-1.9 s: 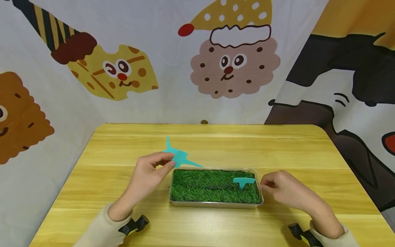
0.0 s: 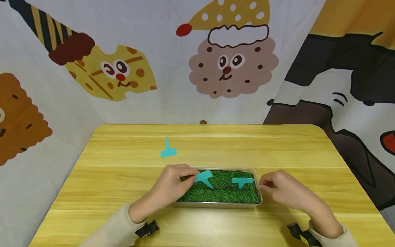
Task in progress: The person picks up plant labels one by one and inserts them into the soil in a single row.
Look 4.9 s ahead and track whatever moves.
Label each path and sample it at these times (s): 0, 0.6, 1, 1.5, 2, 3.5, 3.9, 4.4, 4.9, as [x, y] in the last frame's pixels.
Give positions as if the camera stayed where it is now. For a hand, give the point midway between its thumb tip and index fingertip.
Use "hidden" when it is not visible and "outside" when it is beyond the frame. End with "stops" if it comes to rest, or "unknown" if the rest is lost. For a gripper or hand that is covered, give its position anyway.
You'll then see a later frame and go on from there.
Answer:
turquoise T-shaped plant label: [204, 178] [210, 181] [212, 181] stops
left hand: [200, 178] [207, 179] [210, 179] [212, 180] [214, 181] [183, 155] [171, 147] [173, 148] [170, 152]

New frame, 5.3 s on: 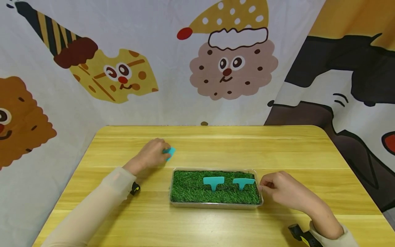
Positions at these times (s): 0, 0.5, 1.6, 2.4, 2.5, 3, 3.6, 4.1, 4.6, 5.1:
turquoise T-shaped plant label: [169, 152] [164, 157] [164, 156] [162, 155] [162, 154] [158, 147] [155, 140] [156, 137] [160, 141] [163, 145]
left hand: [172, 154] [166, 155] [166, 156] [163, 150] [163, 149] [158, 143] [152, 136] [152, 135] [156, 140] [158, 146]

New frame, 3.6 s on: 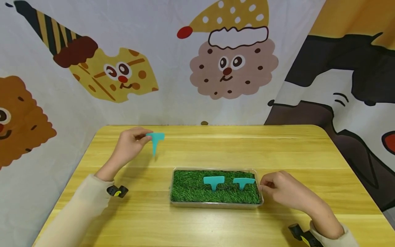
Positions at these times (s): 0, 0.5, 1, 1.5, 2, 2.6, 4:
turquoise T-shaped plant label: [155, 139] [156, 137] [160, 140] [163, 144] [167, 153] [177, 162] [184, 175]
left hand: [152, 135] [152, 135] [156, 139] [158, 145] [162, 155] [171, 163] [181, 175]

